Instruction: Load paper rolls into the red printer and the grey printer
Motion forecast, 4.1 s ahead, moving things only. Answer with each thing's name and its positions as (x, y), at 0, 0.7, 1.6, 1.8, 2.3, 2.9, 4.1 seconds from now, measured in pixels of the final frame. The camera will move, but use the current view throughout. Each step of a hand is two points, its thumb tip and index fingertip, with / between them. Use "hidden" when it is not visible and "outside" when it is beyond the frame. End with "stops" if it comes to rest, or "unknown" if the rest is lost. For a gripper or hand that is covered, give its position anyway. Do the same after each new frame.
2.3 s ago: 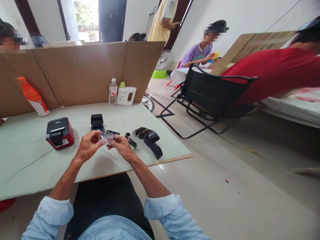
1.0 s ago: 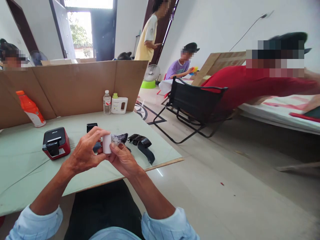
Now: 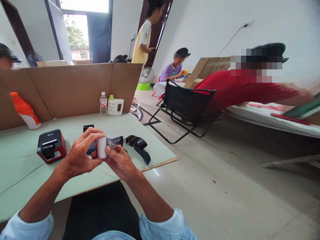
white paper roll with printed end: (102, 147) (103, 150) (103, 152) (103, 151) (101, 154) (95, 172) (92, 138)
left hand: (102, 151)/(109, 138) (98, 154)/(111, 140) (101, 157)/(108, 144) (98, 155)/(106, 144) (98, 157)/(106, 146) (97, 174)/(101, 172) (88, 140)/(91, 139)
right hand: (106, 147)/(96, 148) (104, 151)/(96, 149) (105, 153)/(97, 151) (102, 152)/(97, 152) (101, 154)/(94, 153) (93, 177)/(96, 182) (95, 135)/(92, 136)

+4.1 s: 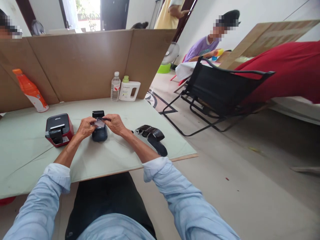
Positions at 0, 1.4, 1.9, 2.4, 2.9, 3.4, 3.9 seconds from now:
left hand: (96, 126)/(99, 125) (90, 124)/(95, 120) (92, 121)/(95, 117) (96, 140)/(95, 125) (97, 142)/(95, 125) stops
right hand: (103, 121)/(100, 122) (101, 131)/(97, 131) (101, 134)/(96, 132) (99, 138)/(98, 130) (100, 141)/(103, 125) stops

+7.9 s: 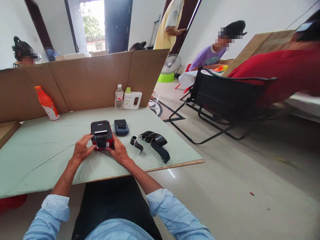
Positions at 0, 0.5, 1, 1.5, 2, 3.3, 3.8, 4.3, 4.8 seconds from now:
red and black printer: (102, 135) (102, 134) (102, 134) (102, 134) (102, 134) (103, 128) stops
paper roll with long black strip: (101, 141) (101, 141) (101, 141) (101, 141) (101, 141) (101, 129) (98, 126) (115, 124) (170, 126)
left hand: (94, 145)/(94, 136) (94, 145)/(94, 136) (94, 145)/(94, 136) (95, 145)/(95, 136) (95, 145)/(95, 137) (99, 129)/(99, 133) (100, 132)/(100, 129) (105, 127)/(106, 125) (151, 118)/(158, 118)
right hand: (106, 147)/(110, 134) (106, 147)/(109, 133) (106, 147)/(110, 133) (106, 147)/(110, 133) (106, 147)/(110, 134) (102, 131)/(101, 129) (98, 119)/(99, 121) (122, 123)/(123, 124) (186, 133)/(183, 133)

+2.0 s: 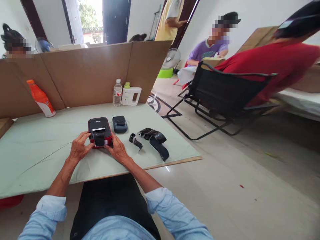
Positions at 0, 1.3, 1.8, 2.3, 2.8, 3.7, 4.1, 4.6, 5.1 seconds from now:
red and black printer: (100, 132) (101, 126) stops
paper roll with long black strip: (99, 139) (98, 126) (95, 123) (112, 122) (169, 123) (153, 134) (155, 135) (153, 135) (156, 139)
paper roll with curled black strip: (154, 135) (154, 135) (154, 135) (154, 135) (154, 135) (154, 135) (146, 126) (151, 117) (156, 114)
left hand: (92, 143)/(92, 134) (96, 126)/(96, 131) (97, 129)/(97, 126) (103, 125)/(104, 122) (150, 115)/(157, 114) (141, 126)/(148, 122) (134, 130)/(141, 124) (145, 120)/(140, 123) (152, 117)/(147, 121)
right hand: (104, 145)/(108, 131) (100, 129)/(99, 127) (95, 116)/(96, 118) (121, 121)/(121, 121) (186, 130)/(183, 130) (168, 150)/(164, 148) (171, 146)/(166, 143) (171, 144)/(166, 142) (173, 134)/(172, 130)

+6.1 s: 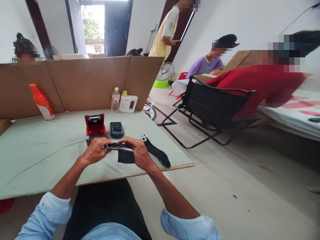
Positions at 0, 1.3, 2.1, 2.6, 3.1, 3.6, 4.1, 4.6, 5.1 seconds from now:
paper roll with curled black strip: (119, 149) (96, 136) (98, 135) (96, 139) (97, 141) (97, 142) hidden hidden hidden
left hand: (109, 150)/(115, 148) (91, 135)/(95, 134) (90, 135)/(95, 137) (91, 134)/(95, 136) (87, 126)/(89, 124) (90, 126)/(90, 118) (91, 148)/(90, 133) (92, 147)/(90, 133) (91, 148)/(86, 131)
right hand: (120, 148)/(117, 146) (104, 137)/(98, 135) (101, 135)/(96, 132) (101, 143)/(96, 140) (102, 147)/(96, 141) (102, 151)/(96, 142) (101, 148)/(102, 129) (101, 147)/(103, 129) (97, 148)/(101, 131)

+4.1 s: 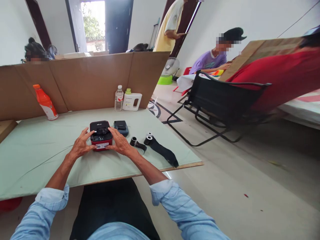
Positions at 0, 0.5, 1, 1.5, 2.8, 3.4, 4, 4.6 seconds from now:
small grey printer: (121, 127) (121, 127) (121, 127) (121, 127) (118, 125) (105, 139) stops
red and black printer: (101, 135) (101, 135) (98, 134) (74, 135) stops
left hand: (96, 147)/(94, 132) (96, 147)/(94, 132) (96, 148)/(90, 131) (73, 148)/(65, 134) (120, 133)/(117, 128) (102, 148)/(99, 136) stops
right hand: (106, 147)/(106, 128) (106, 146)/(107, 128) (101, 148)/(105, 130) (78, 149)/(82, 131) (116, 125)/(122, 124) (105, 147)/(109, 133) stops

